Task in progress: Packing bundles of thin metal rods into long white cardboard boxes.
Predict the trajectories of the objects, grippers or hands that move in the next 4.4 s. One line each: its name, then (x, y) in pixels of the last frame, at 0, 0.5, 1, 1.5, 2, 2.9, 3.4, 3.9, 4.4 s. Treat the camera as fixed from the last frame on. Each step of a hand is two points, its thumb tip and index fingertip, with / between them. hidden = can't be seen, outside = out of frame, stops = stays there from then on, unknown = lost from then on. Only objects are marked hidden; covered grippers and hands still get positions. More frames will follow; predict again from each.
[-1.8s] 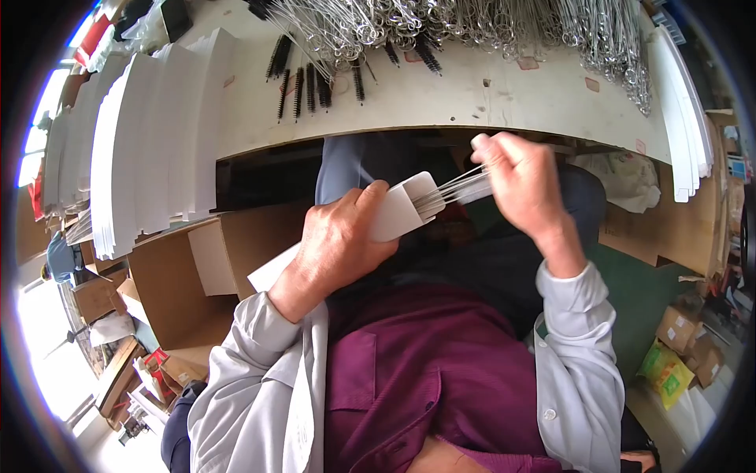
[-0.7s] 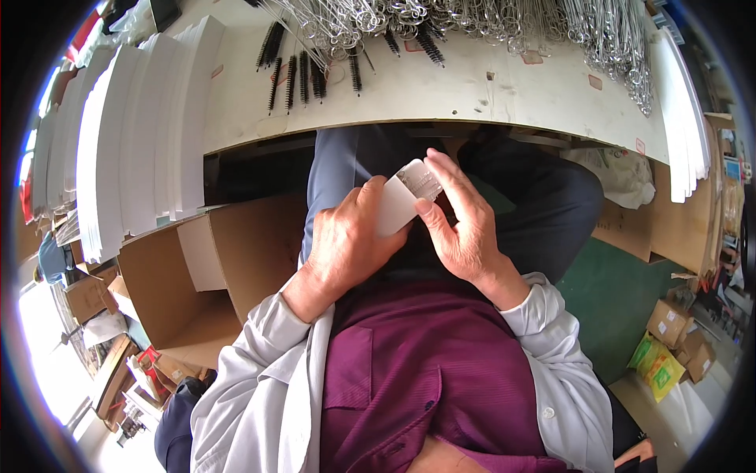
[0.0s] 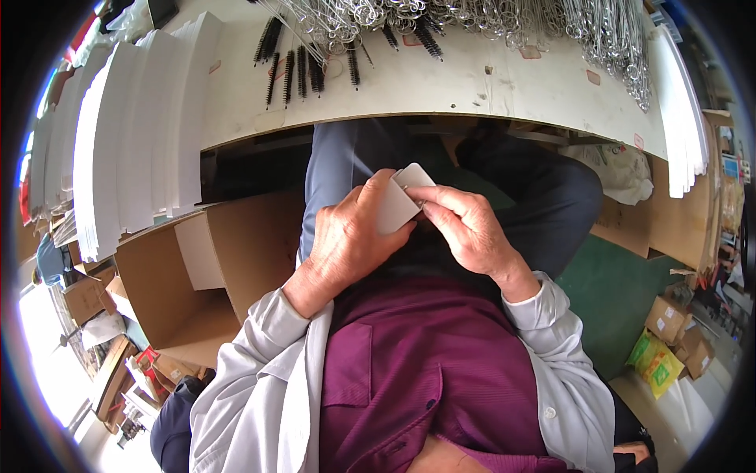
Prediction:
left hand: (407, 224)/(391, 169) (414, 219)/(396, 161) (414, 219)/(398, 169) (410, 219)/(395, 180) (414, 219)/(398, 183) (417, 226)/(403, 185) (416, 225)/(404, 189) (411, 221)/(394, 180) (412, 210)/(394, 171)
right hand: (426, 203)/(407, 195) (431, 193)/(423, 176) (419, 197)/(415, 188) (406, 194)/(414, 199) (418, 187)/(420, 194) (419, 190)/(421, 199) (420, 190)/(422, 200) (403, 213)/(407, 178) (410, 199)/(405, 171)

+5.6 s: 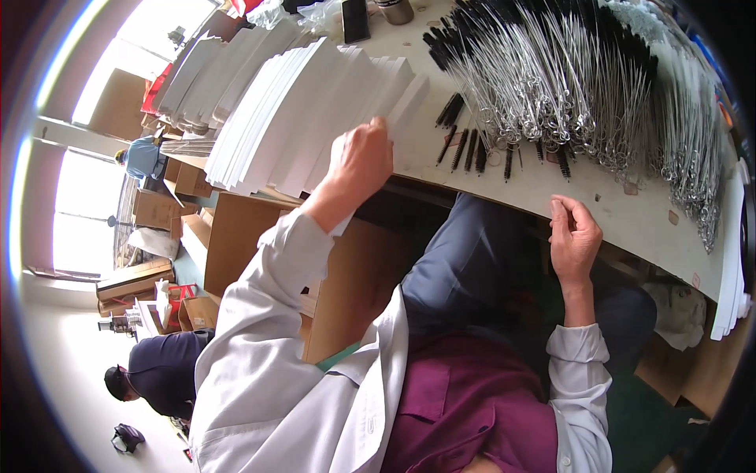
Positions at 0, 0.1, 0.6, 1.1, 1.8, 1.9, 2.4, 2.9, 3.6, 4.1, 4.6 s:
long white cardboard box: (376, 160) (371, 140) (421, 132) stops
long white cardboard box: hidden hidden hidden (732, 249) (732, 251) (734, 252) (620, 193) (513, 231) (501, 235) (485, 248) (484, 250)
left hand: (386, 144)/(377, 138) (380, 126)/(375, 122) (457, 195)/(457, 169) (508, 231)/(519, 227) (516, 245)/(526, 241) (517, 247)/(527, 245) (573, 275)/(611, 249) (533, 263)/(569, 226) (523, 259)/(546, 218) (512, 269)/(537, 229) (508, 274)/(538, 241)
right hand: (556, 201)/(556, 200) (555, 202)/(554, 200) (547, 204)/(546, 202) (713, 311)/(726, 307) (714, 307)/(733, 303) (714, 310)/(734, 307) (634, 287)/(672, 248) (562, 276)/(582, 238) (566, 271)/(590, 252) (556, 266)/(564, 257) (557, 270)/(546, 275)

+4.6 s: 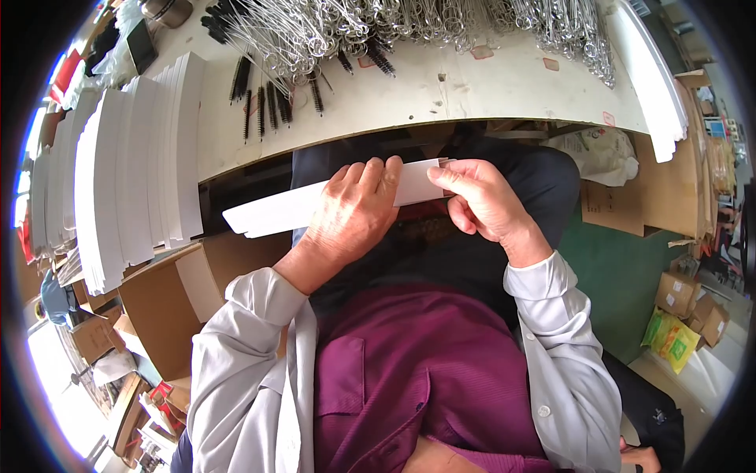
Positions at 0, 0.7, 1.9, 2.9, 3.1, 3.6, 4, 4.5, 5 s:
long white cardboard box: (340, 197) (349, 194) (385, 156) (395, 114) (399, 115) (394, 120) (401, 111) (405, 120) (356, 188)
left hand: (384, 205)/(395, 157) (394, 206)/(401, 159) (353, 191)/(346, 135) (383, 140)/(371, 95) (375, 146)/(374, 100) (319, 170)/(323, 124) (320, 164)/(326, 123) (307, 173)/(318, 135) (334, 228)/(324, 174)
right hand: (433, 175)/(426, 186) (421, 204)/(420, 154) (451, 170)/(438, 124) (464, 120)/(447, 85) (442, 135)/(429, 84) (463, 120)/(456, 69) (389, 153)/(373, 103) (471, 121)/(491, 68) (427, 157)/(408, 133)

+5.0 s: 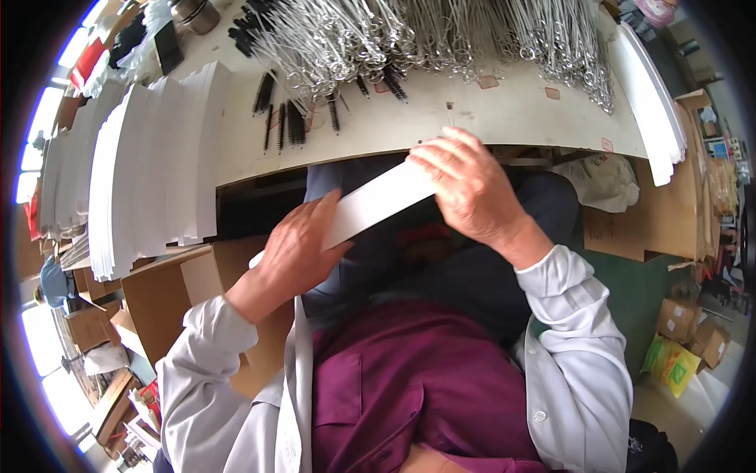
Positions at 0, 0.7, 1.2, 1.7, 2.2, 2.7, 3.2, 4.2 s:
long white cardboard box: (366, 205) (370, 223) (377, 226) (379, 230) (377, 234) (381, 237) stops
left hand: (343, 242)/(337, 190) (378, 247)/(361, 202) (392, 245)/(385, 196) (397, 243)/(385, 205) (399, 245)/(379, 201) (397, 246)/(378, 208) (395, 254)/(384, 224) (394, 256)/(382, 219)
right hand: (433, 180)/(417, 156) (403, 220)/(408, 198) (393, 232)/(394, 230) (396, 233)/(401, 204) (395, 226)/(391, 218) (391, 223)/(395, 223) (400, 218)/(403, 227) (401, 225)/(399, 232)

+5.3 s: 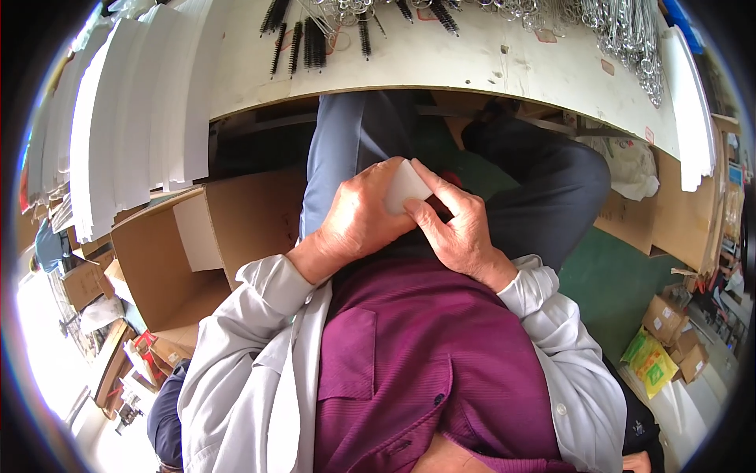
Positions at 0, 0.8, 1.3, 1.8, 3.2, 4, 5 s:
long white cardboard box: (403, 193) (230, 148) (214, 67) stops
left hand: (414, 205)/(402, 161) (276, 94)/(238, 82) (307, 17)/(282, 24) (340, 52)/(337, 40) (334, 70)/(338, 61) unknown
right hand: (408, 203)/(413, 161) (427, 104)/(431, 88) (430, 84)/(430, 77) (427, 84)/(426, 78) outside (327, 1)/(335, 2) unknown

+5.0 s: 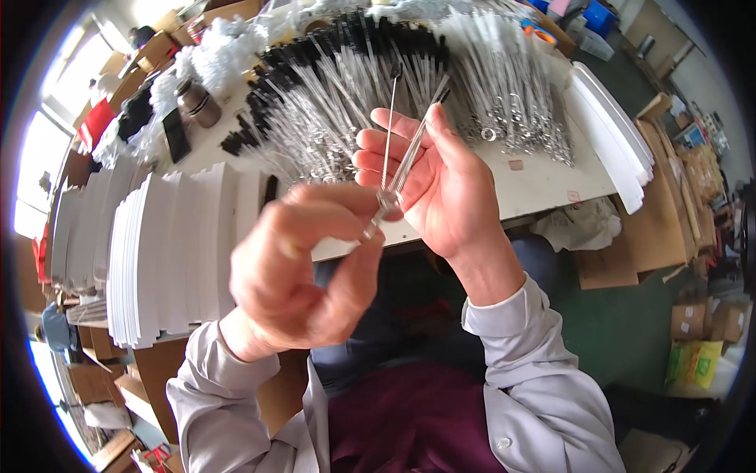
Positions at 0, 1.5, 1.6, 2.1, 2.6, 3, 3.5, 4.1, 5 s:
bundle of black-bristled wire brushes: (404, 148) (539, 164) (539, 165) (537, 131) (506, 108) (510, 105) (528, 89) (454, 104) (414, 177)
bundle of white-bristled wire brushes: hidden hidden hidden (481, 53) (481, 41) (481, 14) outside outside (405, 204)
left hand: (356, 239)/(352, 226) (487, 107)/(484, 103) (489, 104)/(486, 104) (494, 85)/(488, 83) (474, 41)/(469, 42) outside outside unknown
right hand: (449, 102)/(379, 118) (529, 168)/(513, 169) (529, 168)/(512, 169) (532, 123)/(513, 129) (506, 89)/(491, 92) (506, 90)/(491, 92) (524, 76)/(505, 79) (447, 92)/(431, 98) (428, 192)/(403, 213)

